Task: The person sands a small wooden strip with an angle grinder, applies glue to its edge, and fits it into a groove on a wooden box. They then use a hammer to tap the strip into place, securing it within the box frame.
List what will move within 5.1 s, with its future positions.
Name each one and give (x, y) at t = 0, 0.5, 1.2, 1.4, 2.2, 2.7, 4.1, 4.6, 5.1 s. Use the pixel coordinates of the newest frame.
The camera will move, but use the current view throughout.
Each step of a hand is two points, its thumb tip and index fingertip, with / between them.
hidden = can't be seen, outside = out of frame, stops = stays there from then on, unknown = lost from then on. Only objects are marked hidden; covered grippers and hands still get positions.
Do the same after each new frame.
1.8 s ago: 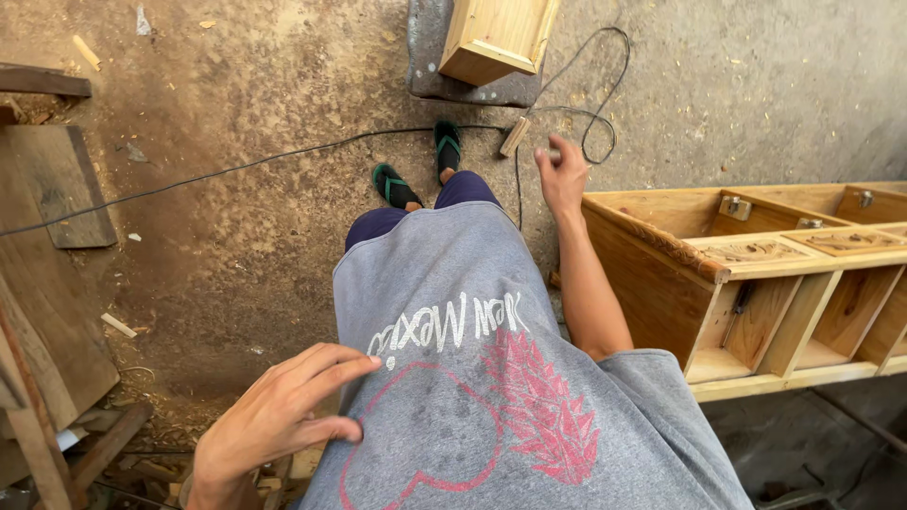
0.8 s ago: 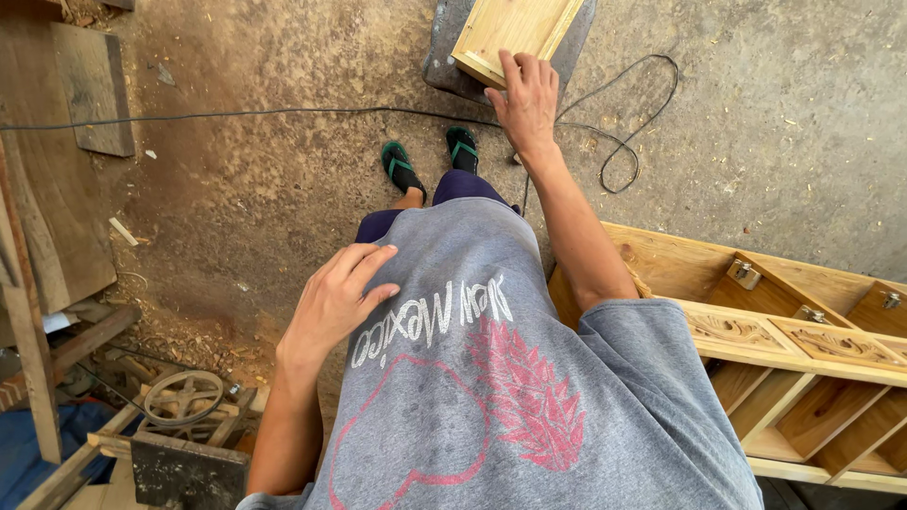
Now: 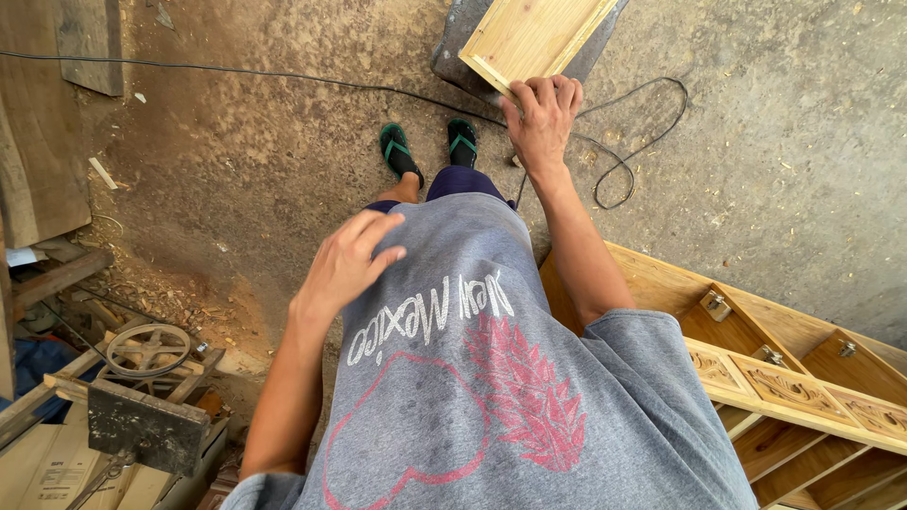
small mitered wooden strip: (495, 78) (495, 78) (508, 64) (506, 63) (501, 64) (502, 63) (505, 58) (496, 50) (501, 42)
left hand: (405, 253)/(399, 217) (448, 127)/(449, 109) (480, 72)/(492, 56) (477, 72)/(489, 57) (477, 69)/(484, 60) (478, 69)/(484, 61) (477, 57)/(482, 51) (472, 48)/(473, 46) (483, 44)/(495, 19)
right hand: (502, 100)/(513, 87) (544, 183)/(565, 167) (549, 213)/(561, 211) (554, 210)/(564, 207) (553, 200)/(560, 198) stops

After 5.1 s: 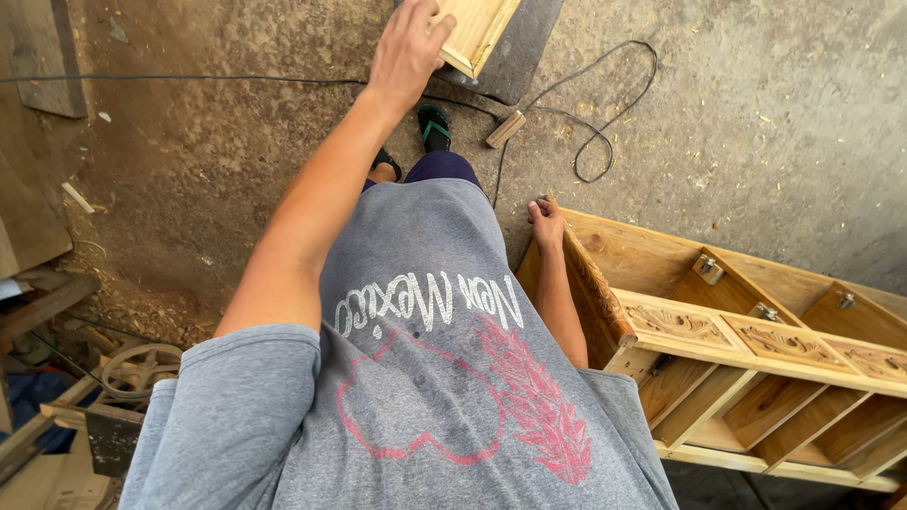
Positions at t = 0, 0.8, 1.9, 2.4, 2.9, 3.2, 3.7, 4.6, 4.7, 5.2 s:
small mitered wooden strip: (451, 55) (447, 66) (200, 269) (47, 413) outside outside outside outside outside outside
left hand: (437, 48)/(447, 22) (443, 49)/(444, 61) (209, 270)/(198, 264) (90, 393)/(77, 387) (41, 379)/(28, 374) outside outside outside outside outside
right hand: (527, 194)/(533, 192) (527, 183)/(531, 182) (254, 265)/(240, 242) (86, 393)/(59, 390) (18, 374)/outside outside outside outside outside outside

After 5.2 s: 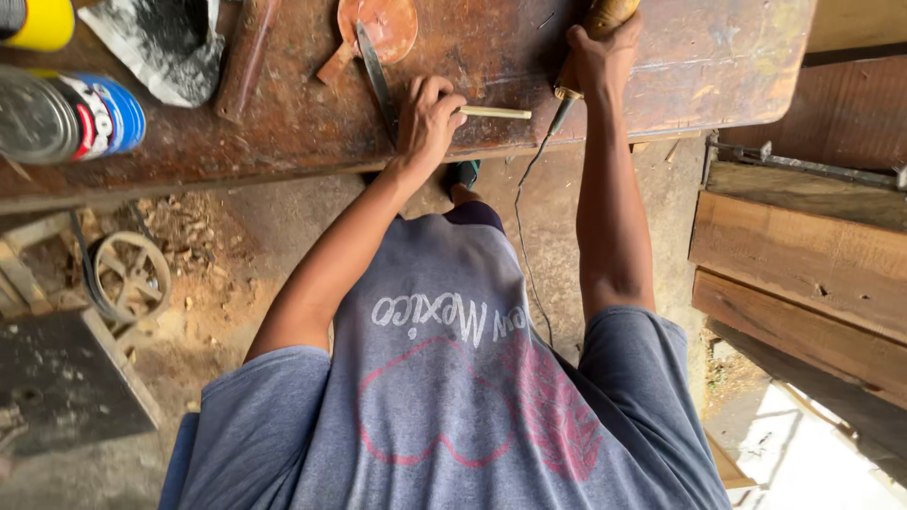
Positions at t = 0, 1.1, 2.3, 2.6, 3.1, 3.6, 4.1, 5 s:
small mitered wooden strip: (492, 112) (507, 114) (507, 114) (507, 114) (538, 139) (533, 128) (536, 124) (540, 131)
yellow angle grinder: (601, 28) (593, 168) (672, 226) (672, 246) (601, 241) (572, 227) (578, 212) (588, 216)
left hand: (462, 122)/(460, 103) (599, 221)/(583, 176) (572, 299)/(575, 282) (476, 155)/(483, 140) (498, 133)/(500, 121) (509, 127)/(512, 117) (518, 123)/(522, 119) (512, 126)/(512, 126)
right hand: (575, 30)/(630, 5) (537, 212)/(580, 197) (627, 244)/(629, 222) (613, 267)/(622, 245) (549, 276)/(565, 257) (527, 273)/(556, 249) (529, 266)/(563, 239) (538, 270)/(569, 247)

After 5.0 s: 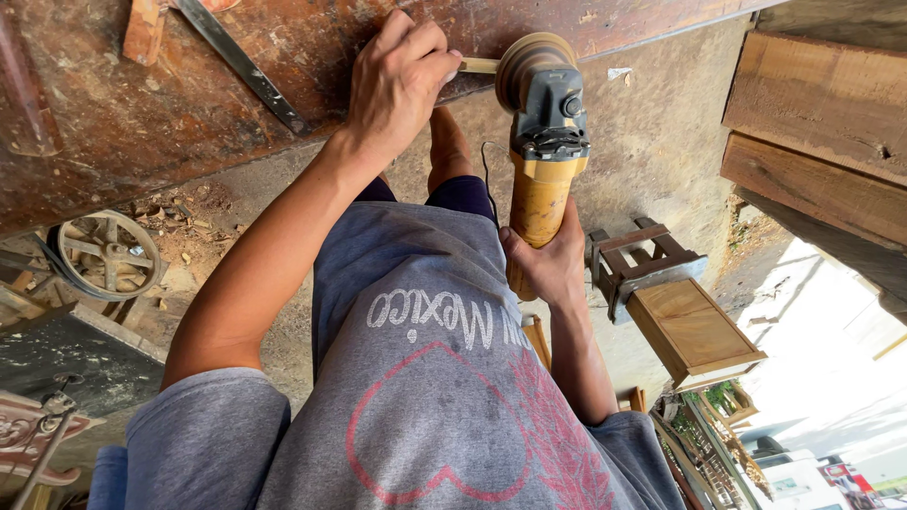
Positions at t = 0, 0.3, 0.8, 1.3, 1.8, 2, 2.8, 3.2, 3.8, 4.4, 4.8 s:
small mitered wooden strip: (482, 65) (496, 66) (482, 65) (480, 54) (486, 50) (493, 44) (446, 21) (441, 12) outside (480, 111) (480, 111)
yellow angle grinder: (543, 177) (582, 181) (625, 183) (568, 170) (585, 164) (619, 164) (701, 215) (693, 226) (687, 228) (679, 237) (677, 246)
left hand: (453, 57)/(453, 57) (443, 64)/(446, 61) (425, 68)/(421, 61) (431, 57)/(429, 49) (432, 51)/(427, 45) (425, 50)/(422, 37) (402, 40)/(393, 1) (404, 14)/outside (399, 20)/outside (417, 38)/outside (563, 238)/(596, 237)
right hand: (502, 231)/(537, 197) (527, 232)/(556, 203) (552, 231)/(574, 207) (508, 226)/(542, 192) (514, 223)/(545, 188) (535, 217)/(560, 188) (590, 201)/(606, 182) (588, 199)/(606, 180) (592, 190)/(614, 168) (596, 191)/(615, 166) (603, 173)/(611, 151)

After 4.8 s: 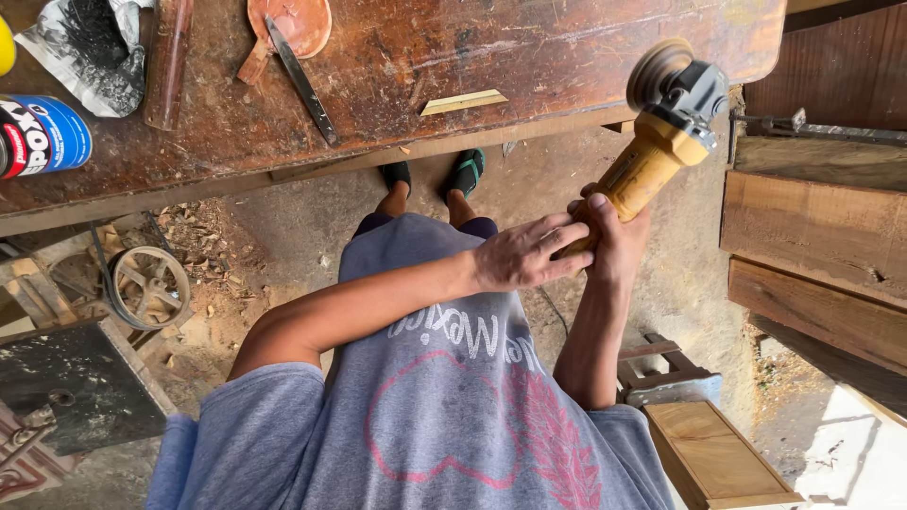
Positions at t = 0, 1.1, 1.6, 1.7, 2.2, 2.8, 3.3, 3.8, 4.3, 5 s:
small mitered wooden strip: (463, 102) (463, 102) (463, 102) (463, 102) (422, 175) (87, 242) (156, 97) (173, 87) (163, 68) (112, 128)
yellow angle grinder: (651, 156) (676, 73) (657, 55) (645, 59) outside stops
flat metal knife blade: (300, 79) (300, 79) (300, 79) (300, 79) (300, 79) (300, 79) (346, 101) (343, 89) (342, 76) (414, 122)
left hand: (563, 261)/(593, 255) (484, 186)/(479, 155) (475, 170)/(470, 142) (475, 168)/(471, 142) (433, 153)/(435, 149) (310, 201)/(313, 187) (348, 114)/(319, 95) (359, 120)/(344, 115) (358, 110)/(343, 108) (346, 117)/(340, 89)
right hand: (598, 199)/(605, 185) (633, 113)/(692, 70) (611, 104)/(669, 58) (605, 108)/(660, 62) (582, 119)/(637, 83) (389, 194)/(398, 162) (408, 130)/(407, 115) (419, 114)/(411, 103) (412, 97)/(404, 88) (481, 140)/(481, 126)

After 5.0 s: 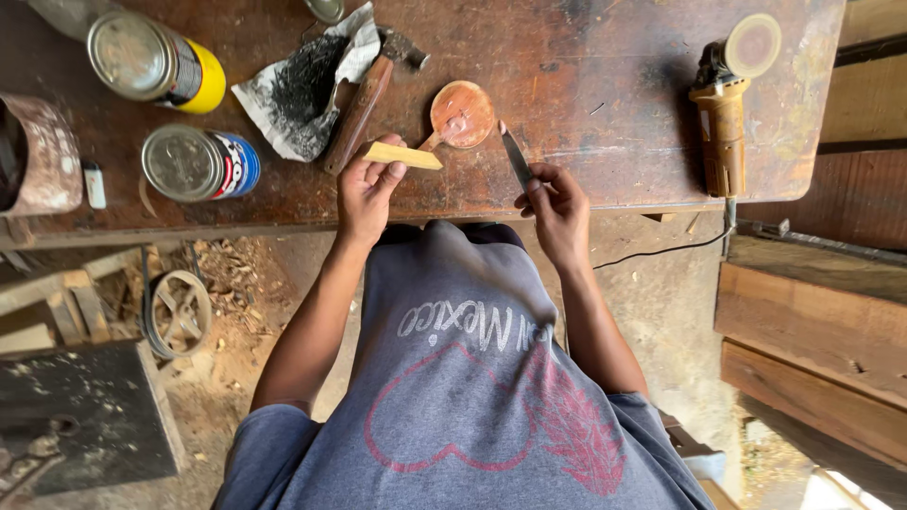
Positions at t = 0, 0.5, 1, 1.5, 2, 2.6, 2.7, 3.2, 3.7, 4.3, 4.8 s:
small mitered wooden strip: (402, 154) (565, 207) (625, 188) (637, 183) (637, 171) (664, 179) (661, 179) (659, 173) (657, 175) (659, 165) (683, 165)
flat metal knife blade: (519, 162) (575, 138) (498, 199) (584, 150) (581, 151) (589, 148) (584, 157) (582, 154) (583, 150) (586, 152) (591, 158)
left hand: (400, 165)/(393, 140) (513, 192)/(514, 168) (535, 176)/(533, 153) (541, 181)/(526, 158) (538, 175)/(520, 157) (560, 178)/(545, 162) (560, 178)/(546, 160) (560, 172)/(544, 153) (565, 172)/(548, 152) (567, 163)/(551, 142) (585, 156)/(573, 139)
right hand: (531, 182)/(528, 170) (575, 186)/(580, 173) (565, 226)/(563, 208) (635, 187)/(648, 165) (634, 194)/(641, 175) (648, 204)/(656, 174) (644, 208)/(650, 181) (638, 213)/(644, 184) (643, 209)/(645, 180) (644, 220)/(651, 191) (649, 225)/(657, 196)

